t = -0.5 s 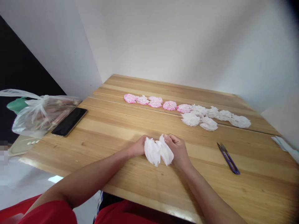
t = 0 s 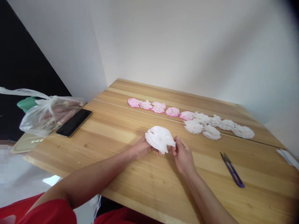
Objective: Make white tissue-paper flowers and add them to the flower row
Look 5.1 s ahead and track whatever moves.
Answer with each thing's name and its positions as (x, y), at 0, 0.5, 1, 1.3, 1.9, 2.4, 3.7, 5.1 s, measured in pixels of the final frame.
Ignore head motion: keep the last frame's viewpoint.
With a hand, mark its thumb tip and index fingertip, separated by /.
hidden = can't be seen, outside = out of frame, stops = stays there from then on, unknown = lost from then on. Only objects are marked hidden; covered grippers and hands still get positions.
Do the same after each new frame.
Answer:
white tissue-paper flower: (160, 139) (161, 133) (166, 124) (169, 115) (176, 102) (170, 103) (178, 118) (178, 102)
left hand: (161, 140)/(166, 140) (158, 138)/(158, 145) (167, 131)/(166, 134) (167, 122)/(168, 120) (162, 91)/(165, 86) (170, 102)/(158, 85) (176, 104)/(173, 102) (176, 106)/(170, 85)
right hand: (177, 136)/(173, 145) (184, 136)/(178, 138) (196, 114)/(171, 119) (202, 107)/(175, 110) (186, 101)/(182, 102) (184, 104)/(177, 102) (191, 102)/(195, 118) (185, 103)/(180, 104)

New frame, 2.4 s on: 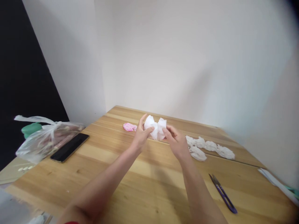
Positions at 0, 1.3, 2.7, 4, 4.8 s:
white tissue-paper flower: (156, 128) (162, 139) (161, 127) (157, 128) (157, 129)
left hand: (155, 127)/(147, 114) (159, 128)/(158, 126) (159, 130)/(154, 115) (153, 128)/(150, 117) (153, 130)/(153, 118)
right hand: (164, 129)/(161, 127) (169, 127)/(174, 139) (166, 128)/(164, 128) (168, 131)/(167, 121) (168, 131)/(167, 121)

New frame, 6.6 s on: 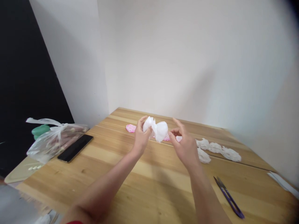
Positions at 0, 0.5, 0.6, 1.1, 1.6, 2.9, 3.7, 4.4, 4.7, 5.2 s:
white tissue-paper flower: (156, 129) (156, 128) (156, 128) (159, 131) (159, 130) (160, 128) (163, 133) (161, 131) (161, 129) (161, 127)
left hand: (152, 126)/(147, 117) (153, 129)/(151, 118) (153, 130)/(151, 118) (155, 131)/(153, 119) (152, 128)/(148, 117) (157, 130)/(154, 122) (159, 133)/(159, 124) (156, 129)/(153, 121) (154, 127)/(153, 120) (156, 129)/(153, 121)
right hand: (170, 133)/(173, 119) (158, 137)/(160, 132) (157, 136)/(159, 130) (166, 131)/(165, 131) (172, 129)/(171, 133) (160, 135)/(158, 128) (168, 132)/(168, 123) (165, 135)/(160, 131) (164, 134)/(160, 130) (162, 136)/(159, 128)

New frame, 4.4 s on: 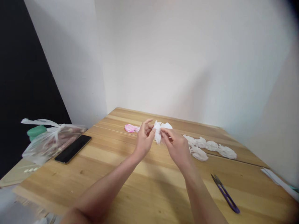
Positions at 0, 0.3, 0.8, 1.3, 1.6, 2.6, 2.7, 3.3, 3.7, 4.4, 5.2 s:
white tissue-paper flower: (160, 130) (160, 129) (160, 126) (162, 126) (161, 128) (162, 129) (161, 129) (164, 124) (164, 126) (163, 125) (168, 128)
left hand: (156, 129)/(152, 120) (153, 127)/(152, 120) (155, 128)/(152, 120) (159, 131)/(155, 121) (157, 130)/(154, 122) (159, 132)/(156, 124) (157, 132)/(155, 123) (159, 130)/(158, 120) (160, 129)/(161, 121) (160, 129)/(159, 118) (160, 132)/(162, 120)
right hand: (164, 134)/(159, 130) (164, 134)/(159, 130) (161, 135)/(158, 128) (165, 134)/(160, 127) (167, 132)/(164, 126) (166, 131)/(164, 133) (166, 130)/(165, 134) (167, 131)/(162, 130) (166, 132)/(162, 129) (166, 132)/(163, 132) (172, 129)/(170, 134)

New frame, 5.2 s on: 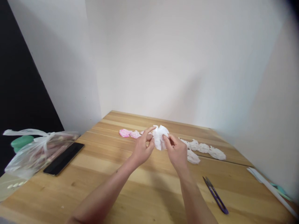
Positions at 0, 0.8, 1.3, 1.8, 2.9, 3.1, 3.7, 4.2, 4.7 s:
left hand: (153, 140)/(155, 128) (156, 138)/(151, 124) (152, 134)/(149, 124) (158, 143)/(157, 129) (153, 137)/(152, 128) (154, 136)/(152, 127) (155, 137)/(151, 124) stops
right hand: (164, 137)/(163, 141) (161, 140)/(159, 143) (160, 140)/(159, 140) (165, 137)/(165, 140) (168, 141)/(165, 139) (162, 141)/(157, 140) (161, 140)/(157, 139) (160, 140)/(157, 142) (162, 140)/(159, 141)

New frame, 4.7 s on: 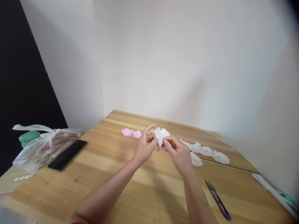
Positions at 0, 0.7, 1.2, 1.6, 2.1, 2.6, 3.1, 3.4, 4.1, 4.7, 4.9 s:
left hand: (157, 139)/(155, 125) (160, 138)/(155, 127) (158, 138)/(155, 127) (157, 138)/(154, 127) (160, 143)/(160, 130) (156, 138)/(156, 128) (156, 136)/(155, 127) stops
right hand: (165, 140)/(162, 142) (166, 139)/(164, 143) (166, 138)/(164, 143) (165, 139)/(162, 143) (166, 138)/(164, 140) (165, 138)/(162, 140) (164, 139)/(164, 144) (164, 139)/(163, 142) (164, 139)/(162, 136) (165, 140)/(165, 130) (167, 138)/(167, 130)

